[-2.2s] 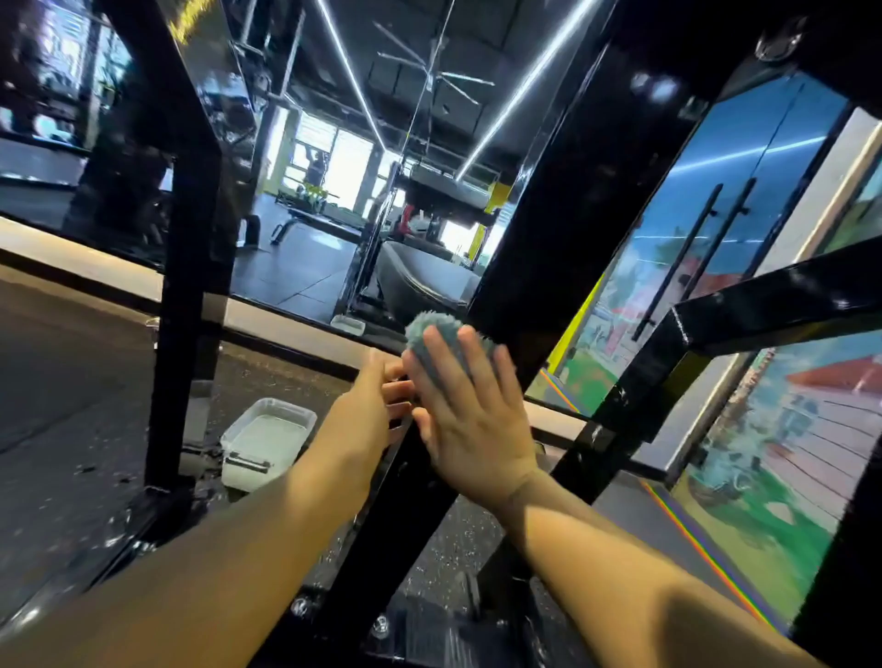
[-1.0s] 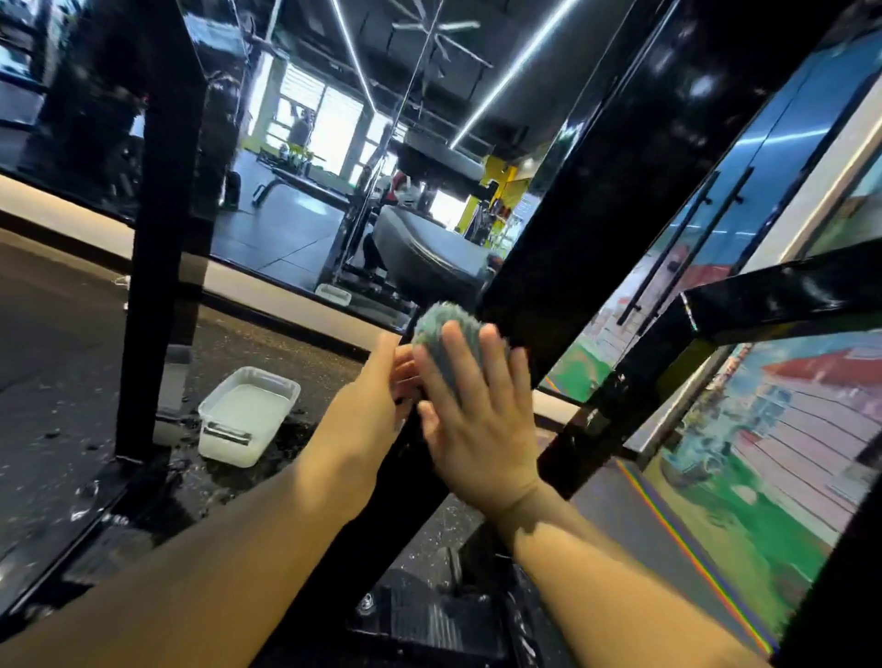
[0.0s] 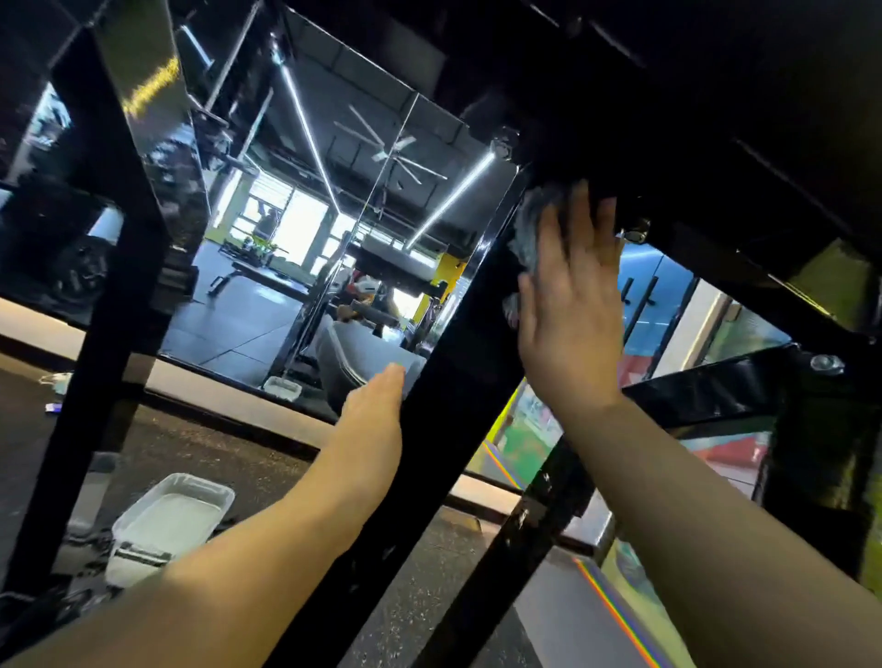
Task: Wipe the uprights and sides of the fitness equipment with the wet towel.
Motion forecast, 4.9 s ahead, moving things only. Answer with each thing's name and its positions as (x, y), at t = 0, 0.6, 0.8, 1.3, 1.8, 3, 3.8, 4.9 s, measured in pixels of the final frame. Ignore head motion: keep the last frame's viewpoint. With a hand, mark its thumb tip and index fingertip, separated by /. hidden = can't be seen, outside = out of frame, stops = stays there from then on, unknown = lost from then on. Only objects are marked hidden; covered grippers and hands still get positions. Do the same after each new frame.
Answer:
blue-green towel: (537, 241) (340, 518) (303, 583) (328, 526) (379, 450) (518, 255) outside (458, 365)
left hand: (394, 371)/(400, 400) (286, 519)/(335, 526) (268, 547)/(311, 554) (261, 536)/(308, 538) (295, 500)/(342, 499) (342, 410)/(395, 422) (204, 659)/outside (383, 400)/(423, 424)
right hand: (523, 277)/(541, 212) (332, 572)/(317, 526) (334, 639)/(289, 597) (307, 581)/(297, 535) (349, 495)/(361, 440) (482, 292)/(514, 228) outside (469, 409)/(455, 348)

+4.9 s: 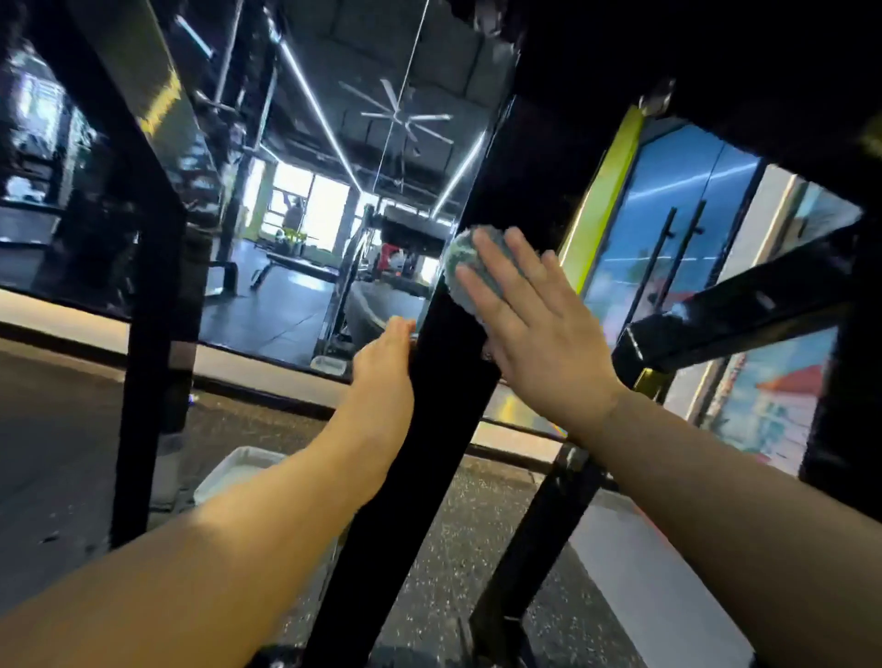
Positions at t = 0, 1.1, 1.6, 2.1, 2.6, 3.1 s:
blue-green towel: (477, 273) (530, 380) (563, 192) (507, 277) (473, 371) (352, 642)
left hand: (402, 314)/(446, 335) (593, 289)/(597, 285) (501, 141)/(504, 153) (486, 175)/(486, 191) (381, 357)/(395, 350) (332, 554)/(367, 534)
right hand: (495, 320)/(471, 253) (477, 349)/(604, 211) (653, 42)/(607, 50) (597, 163)/(597, 136) (555, 275)/(525, 252) (404, 566)/(389, 559)

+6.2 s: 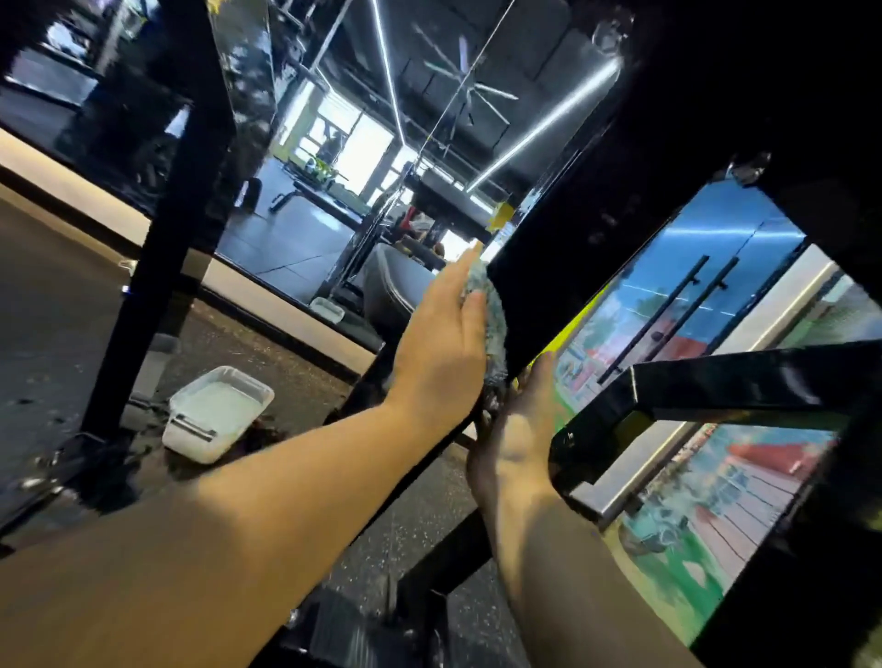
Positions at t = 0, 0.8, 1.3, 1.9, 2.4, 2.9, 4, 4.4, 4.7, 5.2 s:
blue-green towel: (489, 331) (287, 561) (273, 587) (279, 578) (328, 525) (467, 373) (375, 375) (88, 357) outside outside
left hand: (483, 282)/(483, 246) (270, 528)/(281, 510) (252, 557)/(255, 536) (260, 538)/(272, 517) (335, 461)/(346, 445) (480, 292)/(521, 302) (388, 351)/(396, 325) (10, 306)/(108, 325) outside outside
right hand: (543, 349)/(514, 338) (409, 502)/(383, 486) unknown

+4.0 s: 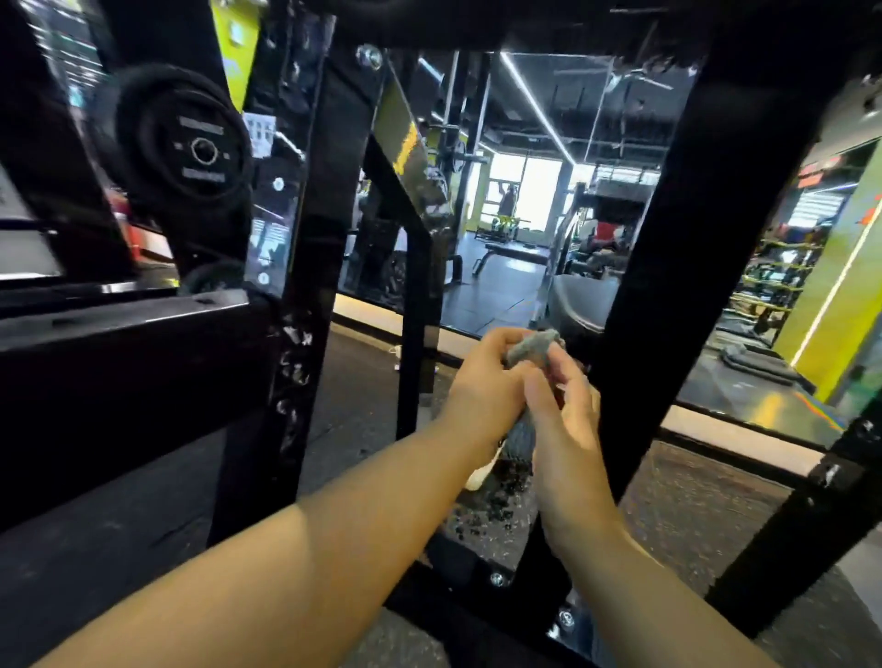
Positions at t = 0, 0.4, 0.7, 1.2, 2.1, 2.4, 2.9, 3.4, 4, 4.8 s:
blue-green towel: (528, 379) (377, 399) (296, 287) (292, 307) (309, 172) (305, 200) (283, 277) (277, 307) (250, 414) (265, 404)
left hand: (537, 360)/(540, 341) (347, 378)/(381, 379) (226, 334)/(215, 310) (225, 305)/(226, 301) (252, 291)/(211, 295) (249, 292)/(208, 293) (244, 293)/(208, 294) (241, 288)/(221, 298) (228, 287)/(208, 300) (239, 307)/(223, 286)
right hand: (531, 366)/(547, 336) (358, 394)/(396, 357) (296, 282)/(331, 253) (268, 285)/(320, 267) (302, 158)/(337, 129) (308, 180)/(344, 166) (283, 262)/(320, 239) (261, 287)/(311, 255) (242, 417)/(280, 373) (256, 396)/(293, 366)

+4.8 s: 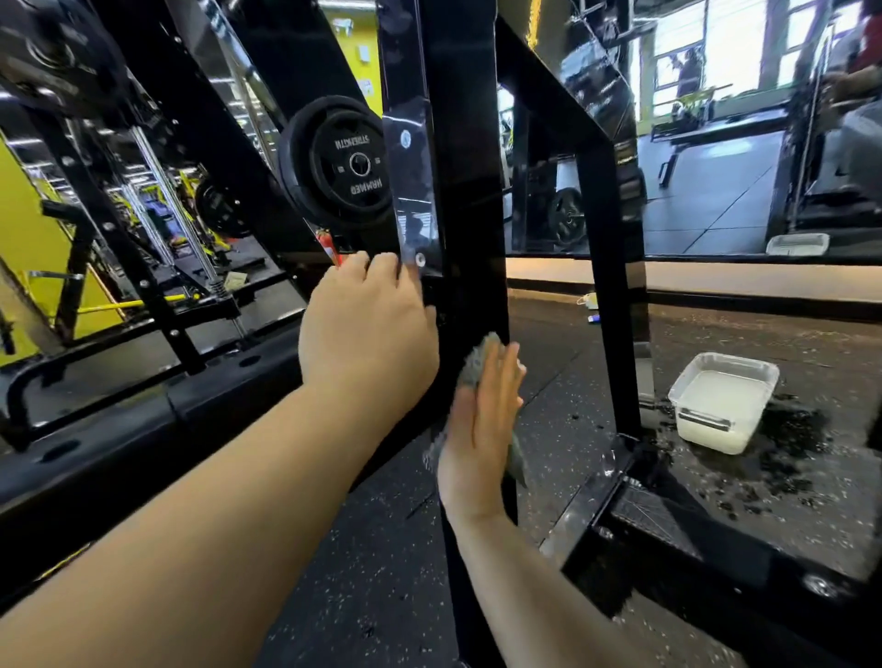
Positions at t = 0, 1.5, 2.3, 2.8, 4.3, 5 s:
blue-green towel: (475, 393) (484, 653) (499, 395) (400, 398) hidden hidden
left hand: (420, 290)/(400, 271) (439, 571)/(445, 505) (452, 458)/(502, 434) (233, 362)/(244, 319) unknown
right hand: (464, 385)/(495, 343) (504, 607)/(528, 581) (486, 391)/(515, 353) (366, 400)/(390, 326) unknown

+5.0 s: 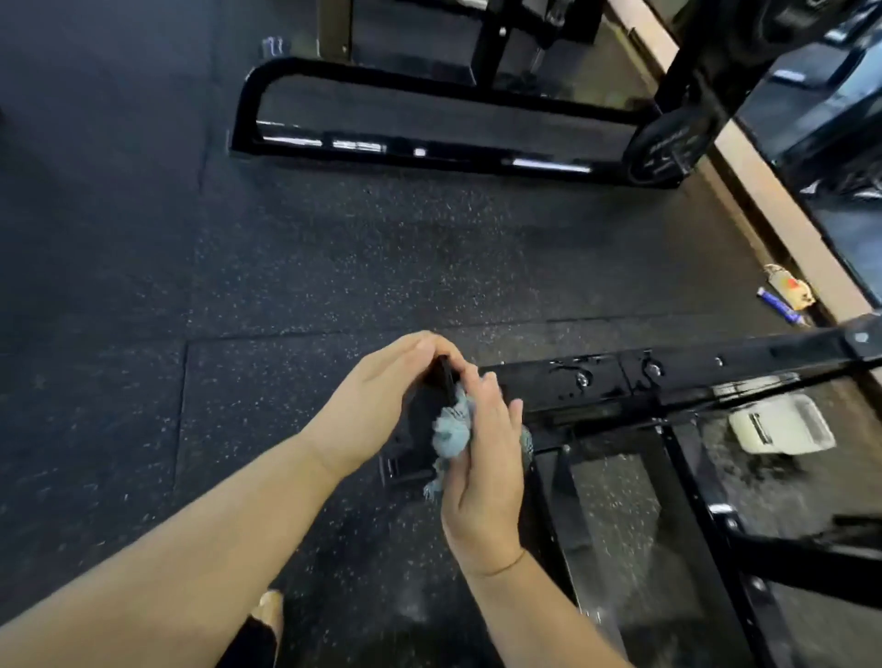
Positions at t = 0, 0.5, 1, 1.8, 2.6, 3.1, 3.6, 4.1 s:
blue-green towel: (455, 434) (478, 385) (536, 365) (431, 447) (429, 428) (419, 431) (398, 434) (491, 416)
left hand: (432, 346)/(469, 370) (450, 339)/(460, 344) (470, 350)/(466, 376) (506, 361)/(516, 414) (468, 390)/(500, 469) (465, 383)/(497, 453) (472, 370)/(493, 449) (548, 338)/(559, 352)
right hand: (464, 418)/(470, 362) (483, 414)/(472, 356) (547, 401)/(548, 355) (451, 452)/(463, 446) (427, 447)/(458, 449) (416, 439)/(448, 464) (389, 449)/(397, 458) (492, 413)/(492, 440)

